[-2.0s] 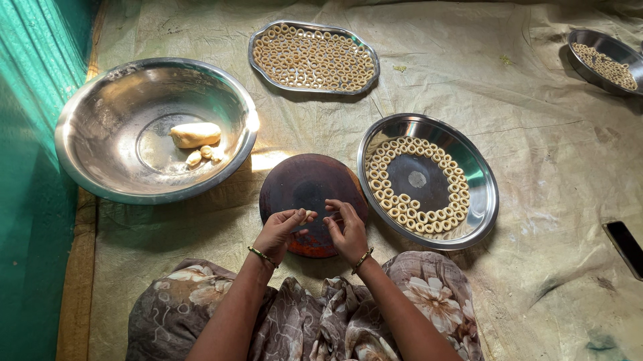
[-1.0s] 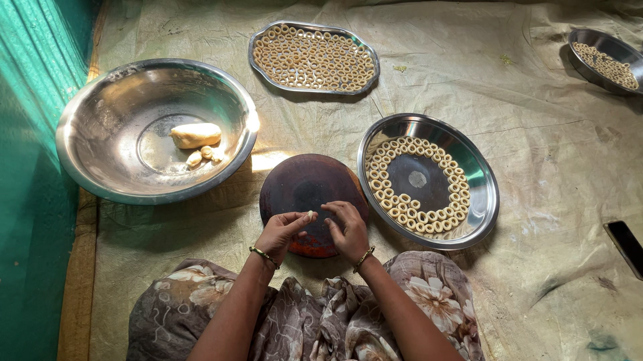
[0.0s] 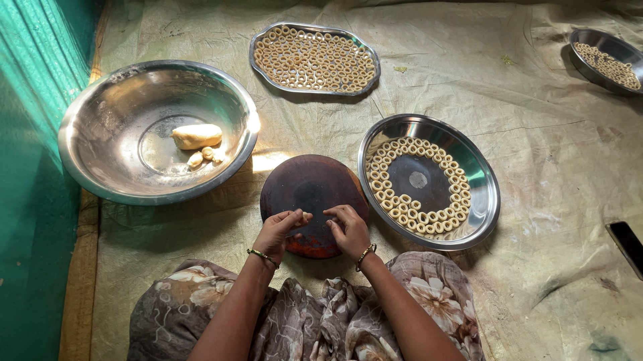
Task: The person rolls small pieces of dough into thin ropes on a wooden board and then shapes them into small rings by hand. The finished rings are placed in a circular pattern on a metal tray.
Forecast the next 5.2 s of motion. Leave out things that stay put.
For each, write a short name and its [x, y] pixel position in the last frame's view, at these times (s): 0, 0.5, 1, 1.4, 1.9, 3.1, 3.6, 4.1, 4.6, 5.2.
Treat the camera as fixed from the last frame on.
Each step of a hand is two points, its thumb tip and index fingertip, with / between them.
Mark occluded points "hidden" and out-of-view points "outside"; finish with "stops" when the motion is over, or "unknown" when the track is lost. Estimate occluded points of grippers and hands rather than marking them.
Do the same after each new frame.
small dough ring: [306, 217] [302, 213] [310, 212] [317, 218] [323, 220] [326, 216] [425, 201] [427, 213] stops
left hand: [300, 210]/[302, 220] [298, 210]/[303, 214] [294, 204]/[312, 212] [317, 217]/[320, 220] [312, 220]/[309, 216] [310, 217]/[309, 214] [304, 220]/[303, 219] stops
right hand: [330, 223]/[326, 214] [330, 223]/[326, 215] [320, 225]/[325, 208] [327, 220]/[325, 215] [327, 221]/[326, 215] [334, 216]/[332, 213] [427, 199]/[431, 196] [430, 211]/[432, 210] [426, 210]/[429, 208] [435, 213]/[431, 209]

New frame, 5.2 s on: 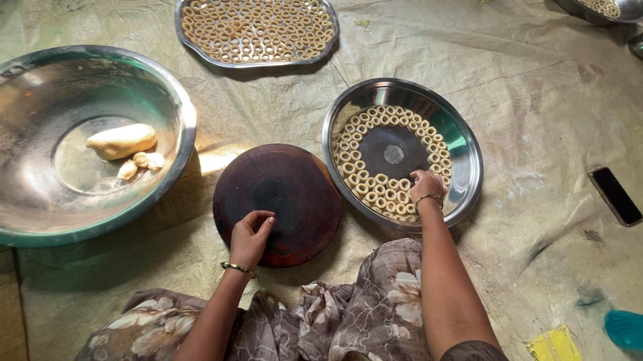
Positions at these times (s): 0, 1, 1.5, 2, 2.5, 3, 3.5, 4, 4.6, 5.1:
small dough piece: [128, 169] [128, 169] [141, 207] [208, 206] [275, 205] [291, 218] [288, 225] hidden hidden [278, 218]
large steel bowl: [76, 145] [76, 145] [76, 145] [76, 145] [76, 145] [93, 193] [83, 128] stops
left hand: [273, 219]/[274, 217] [171, 186]/[163, 179] [146, 216]/[134, 223] [152, 202]/[139, 194] [274, 210]/[271, 204] [172, 233]/[180, 238] [228, 205]/[205, 197] [254, 214]/[242, 199] [254, 215]/[244, 205] [254, 216]/[246, 204]
right hand: [417, 181]/[413, 177] [288, 243]/[285, 216] [289, 243]/[289, 216] [288, 241]/[290, 214] [291, 236]/[291, 218] [301, 231]/[303, 221] [291, 205]/[299, 185] [275, 240]/[286, 208] [263, 197]/[280, 165] [266, 221]/[278, 190]

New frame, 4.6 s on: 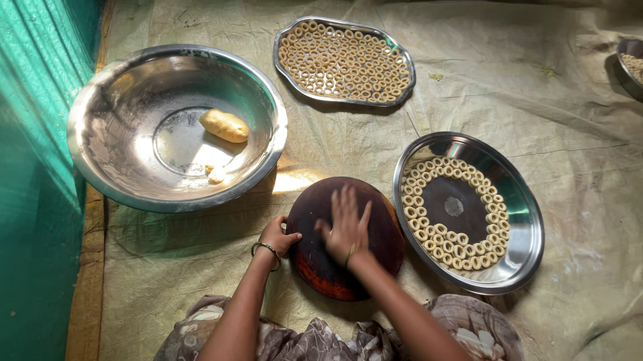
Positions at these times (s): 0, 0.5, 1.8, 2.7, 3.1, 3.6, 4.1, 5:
small dough piece: hidden [337, 246] [344, 213] [344, 268] [347, 222] [345, 285] [351, 219] [351, 230]
right hand: [318, 221]/[338, 192] [318, 245]/[332, 216] [335, 184]/[339, 160] [332, 274]/[349, 242] [342, 187]/[362, 165] [329, 313]/[343, 268] [348, 182]/[370, 163] [346, 201]/[363, 178]

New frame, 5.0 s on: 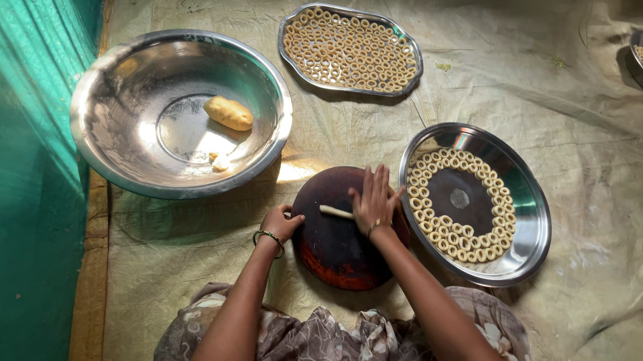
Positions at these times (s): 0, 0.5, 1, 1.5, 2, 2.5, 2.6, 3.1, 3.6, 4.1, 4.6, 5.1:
small dough piece: [356, 217] [344, 219] [346, 231] [355, 200] [353, 251] [356, 204] [358, 200] [355, 251] [353, 221] [349, 227] [348, 239] [349, 206]
right hand: [351, 187]/[370, 164] [301, 210]/[318, 182] [296, 240]/[316, 210] [313, 163]/[334, 139] [305, 298]/[319, 255] [325, 162]/[344, 132] [320, 159]/[339, 131] [312, 278]/[326, 237] [315, 201]/[329, 172] [304, 223]/[317, 190] [331, 238]/[341, 208] [337, 169]/[351, 145]

